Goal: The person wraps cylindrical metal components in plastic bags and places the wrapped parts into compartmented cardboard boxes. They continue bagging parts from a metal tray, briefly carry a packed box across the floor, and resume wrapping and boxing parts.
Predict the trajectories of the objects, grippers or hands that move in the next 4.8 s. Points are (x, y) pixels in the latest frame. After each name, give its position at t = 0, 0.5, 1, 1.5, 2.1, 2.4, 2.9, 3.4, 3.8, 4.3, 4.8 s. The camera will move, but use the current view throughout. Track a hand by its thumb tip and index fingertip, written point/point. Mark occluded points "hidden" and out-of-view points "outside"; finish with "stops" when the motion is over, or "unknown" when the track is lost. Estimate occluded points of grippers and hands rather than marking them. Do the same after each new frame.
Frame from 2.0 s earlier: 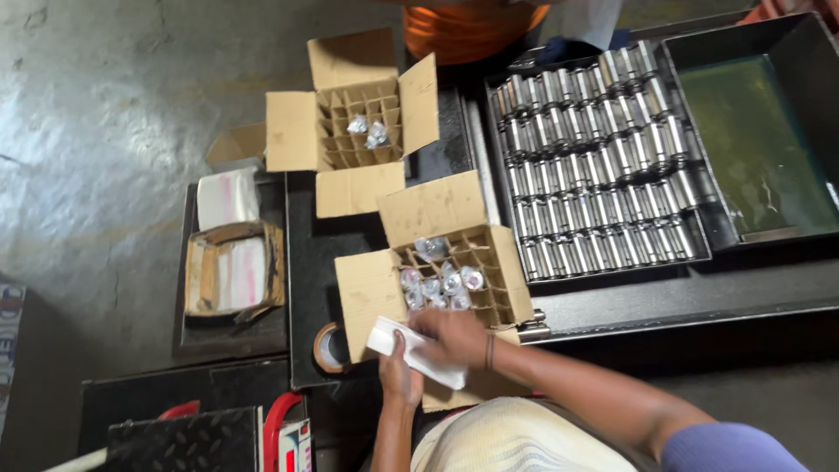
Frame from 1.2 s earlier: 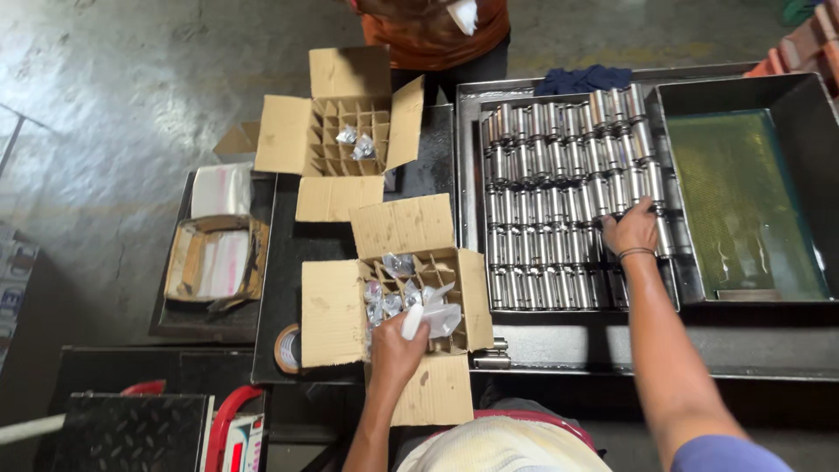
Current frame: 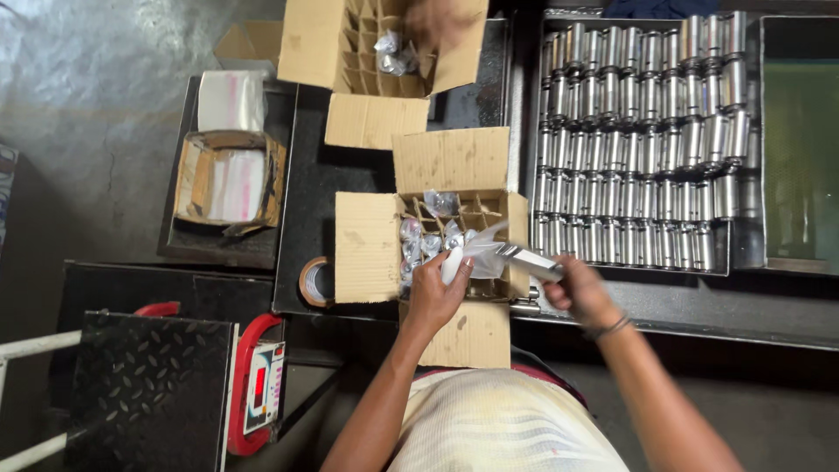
stack of white plastic bags: (451, 266) (419, 320) (428, 328) (428, 284) (408, 286) (427, 276) (410, 335) (416, 323) (423, 319) (435, 295) (405, 271)
clear plastic bag: (484, 252) (423, 240) (425, 209) (418, 199) stops
steel cylinder: (531, 262) (434, 243) (425, 209) (418, 199) stops
clear plastic bag: hidden hidden hidden (479, 279) (481, 256) (477, 246) (448, 318) (444, 228) (463, 187) (446, 196) (446, 196)
steel cylinder: hidden hidden hidden hidden (621, 156) (528, 250) (465, 316) (450, 226) (463, 187) (443, 196) (443, 196)
clear plastic bag: hidden hidden hidden hidden hidden hidden hidden hidden hidden (469, 262) (423, 269)
left hand: (472, 263)/(464, 260) (412, 274)/(415, 286) (430, 302)/(437, 297) (457, 266)/(448, 256) (432, 278)/(423, 286) (447, 271)/(446, 282) (414, 293)/(418, 298) (412, 279)/(413, 290) (421, 286)/(428, 282) (440, 263)/(444, 258) (422, 272)/(415, 279)
right hand: (550, 262)/(535, 271) (458, 248)/(459, 224) (437, 200)/(448, 192) (485, 281)/(494, 264) (596, 163)/(614, 170) (524, 258)/(515, 269) (476, 319)/(469, 304) (465, 219)/(471, 220) (464, 209)/(477, 195) (466, 247)/(472, 260) (567, 226)/(601, 196)

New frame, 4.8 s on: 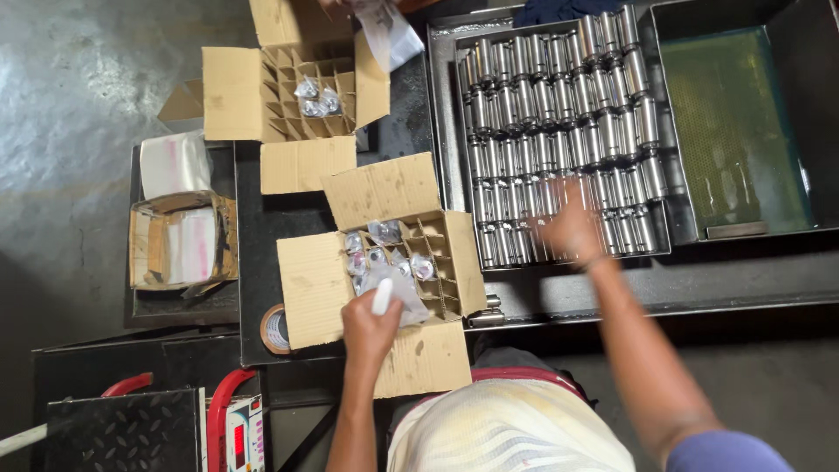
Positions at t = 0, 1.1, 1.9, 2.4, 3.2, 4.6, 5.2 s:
stack of white plastic bags: (381, 298) (417, 303) (403, 348) (394, 351) (394, 351) (384, 313) (401, 307)
clear plastic bag: (399, 292) (420, 333) (410, 290) (433, 219) (428, 221) (379, 258) (379, 258)
steel cylinder: hidden (433, 327) (425, 289) (436, 223) (431, 222) (379, 258) (379, 258)
clear plastic bag: hidden hidden hidden hidden hidden (416, 298) (425, 280)
left hand: (398, 296)/(392, 304) (440, 298)/(445, 306) (399, 301)/(410, 310) (385, 306)/(390, 315) (385, 309)/(387, 318) (399, 306)/(393, 308) (419, 294)/(421, 305)
right hand: (533, 226)/(560, 191) (464, 308)/(451, 299) (473, 275)/(468, 260) (455, 220)/(442, 205) (437, 213)/(442, 207) (536, 213)/(561, 182) (486, 284)/(483, 300)

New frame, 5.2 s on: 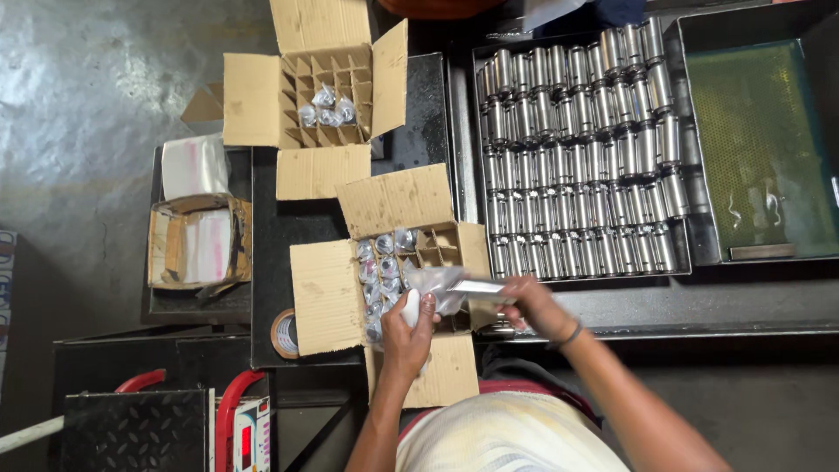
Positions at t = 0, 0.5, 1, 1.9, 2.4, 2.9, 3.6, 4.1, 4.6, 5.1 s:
stack of white plastic bags: (410, 309) (410, 353) (424, 347) (418, 306) (440, 301) (413, 347) (424, 329) (458, 326) (420, 301) (439, 316)
clear plastic bag: (437, 286) (449, 332) (419, 231) stops
steel cylinder: (477, 288) (465, 332) (419, 231) stops
clear plastic bag: hidden hidden hidden (447, 288) (468, 261) (465, 295) (425, 309) (396, 319) stops
steel cylinder: hidden hidden (707, 127) (656, 134) (487, 299) (482, 298) (430, 311) (396, 319) stops
clear plastic bag: hidden hidden hidden hidden hidden hidden hidden (481, 321) (440, 282) (449, 318)
steel cylinder: hidden hidden hidden hidden hidden hidden hidden hidden (598, 154) (447, 312)
left hand: (430, 296)/(431, 308) (411, 313)/(415, 321) (438, 321)/(437, 308) (435, 303)/(428, 302) (457, 292)/(459, 297) (412, 307)/(417, 312) (414, 302)/(409, 285) (477, 299)/(476, 292) (438, 297)/(436, 300) (439, 287)/(437, 277)
right hand: (498, 289)/(495, 306) (499, 338)/(487, 310) (492, 246)/(500, 223) (630, 150)/(675, 135) (500, 305)/(497, 293) (497, 307)/(495, 287) (429, 293)/(434, 283) (478, 299)/(472, 266) (582, 146)/(597, 185) (473, 289)/(468, 273)

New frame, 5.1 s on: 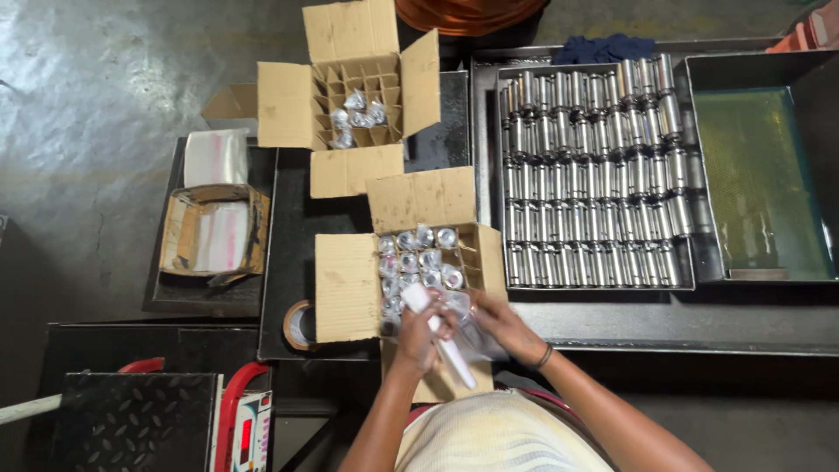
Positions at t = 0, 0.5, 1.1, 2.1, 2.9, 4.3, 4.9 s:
stack of white plastic bags: (438, 336) (420, 353) (443, 323) (441, 312) (428, 364) (437, 321) (424, 356)
clear plastic bag: (469, 325) (464, 254) hidden (450, 266) stops
steel cylinder: (469, 319) (467, 252) hidden (450, 266) stops
clear plastic bag: hidden hidden (475, 295) (460, 291) (454, 327) stops
steel cylinder: hidden hidden hidden (507, 305) (454, 327) stops
clear plastic bag: hidden hidden hidden hidden hidden (465, 303) (492, 316)
steel cylinder: hidden hidden hidden hidden hidden (546, 295) (508, 329)
left hand: (440, 307)/(438, 296) (421, 310)/(426, 314) (450, 289)/(452, 289) (456, 309)/(453, 310) (438, 340)/(442, 330) (453, 317)/(449, 317) (431, 317)/(434, 323)
right hand: (473, 310)/(468, 295) (464, 261)/(472, 244) (494, 274)/(500, 279) (530, 310)/(519, 313) (480, 352)/(483, 312) (559, 285)/(553, 303) (504, 340)/(515, 313)

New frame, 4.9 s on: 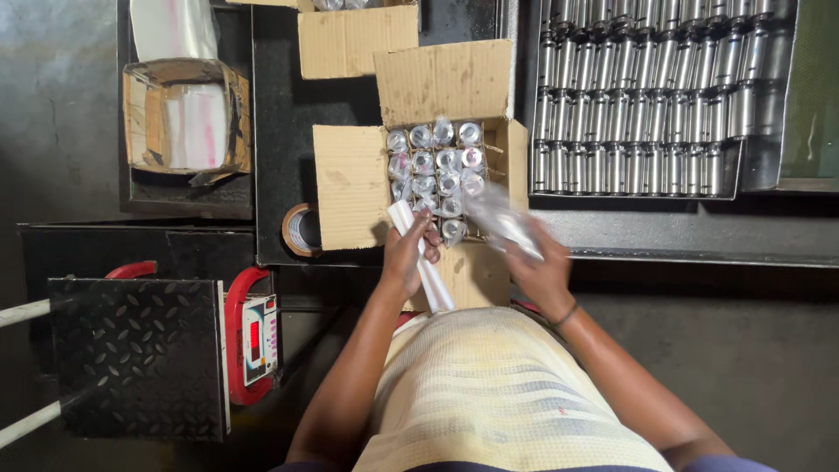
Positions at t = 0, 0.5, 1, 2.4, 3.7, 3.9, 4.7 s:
stack of white plastic bags: (421, 257) (468, 251) (424, 234) (435, 254) (417, 211) (406, 232) (425, 247)
clear plastic bag: (496, 218) hidden hidden (487, 194) stops
steel cylinder: (511, 231) hidden hidden (487, 194) stops
clear plastic bag: hidden (477, 204) (458, 236) (491, 224) hidden hidden hidden
clear plastic bag: hidden hidden hidden hidden (452, 216) (449, 230) (479, 256)
steel cylinder: hidden hidden hidden hidden hidden (684, 62) (483, 251)
left hand: (429, 218)/(433, 223) (463, 217)/(473, 211) (447, 229)/(439, 227) (448, 223)/(453, 220) (431, 218)/(426, 217) (428, 231)/(419, 235) (446, 216)/(447, 222)
right hand: (506, 243)/(520, 214) (499, 210)/(500, 213) (576, 194)/(614, 165) (490, 229)/(503, 171) (545, 163)/(573, 123) (634, 85)/(675, 72) (484, 252)/(474, 245)

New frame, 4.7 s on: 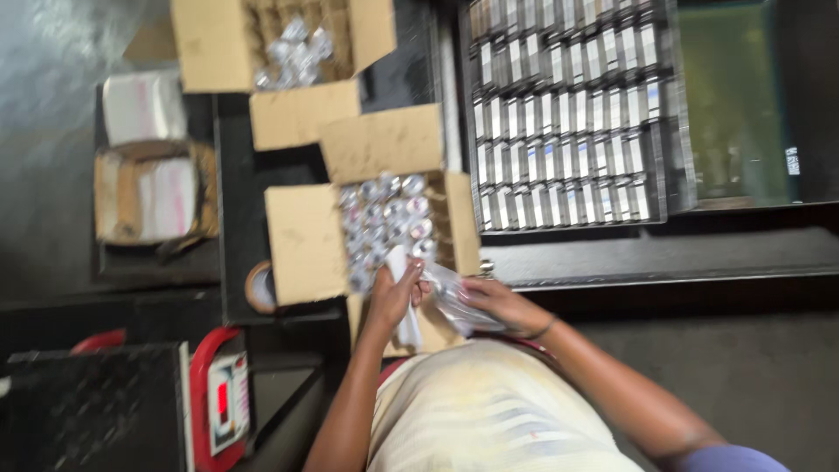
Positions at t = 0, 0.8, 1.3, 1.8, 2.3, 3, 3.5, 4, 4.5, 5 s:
stack of white plastic bags: (402, 295) (392, 303) (393, 308) (390, 283) (407, 272) (376, 319) (431, 292) (390, 302) (401, 308) (390, 303)
clear plastic bag: (455, 299) (468, 242) (478, 252) (465, 263) (465, 263) (465, 263) (465, 263) (465, 263) hidden hidden
steel cylinder: (459, 294) (471, 242) (478, 252) (465, 263) (465, 263) (465, 263) (465, 263) (465, 263) hidden hidden
clear plastic bag: hidden hidden hidden hidden (432, 313) (412, 289) (416, 242) (441, 314) (475, 245) (469, 231)
steel cylinder: hidden hidden hidden hidden hidden (612, 122) (456, 264) (454, 313) (476, 245) (473, 244)
left hand: (419, 263)/(422, 268) (390, 261)/(396, 269) (391, 269)/(396, 272) (382, 257)/(387, 246) (429, 270)/(426, 272) (391, 310)/(382, 315) (432, 287)/(434, 277) (411, 276)/(413, 284) (410, 265)/(413, 278) (389, 261)/(393, 272)
right hand: (459, 294)/(451, 288) (477, 244)/(472, 235) (484, 265)/(474, 250) (414, 276)/(417, 262) (433, 289)/(430, 256) (596, 129)/(614, 142) (469, 275)/(467, 287) (457, 315)/(448, 304) (470, 246)/(477, 242) (473, 228)/(471, 199)

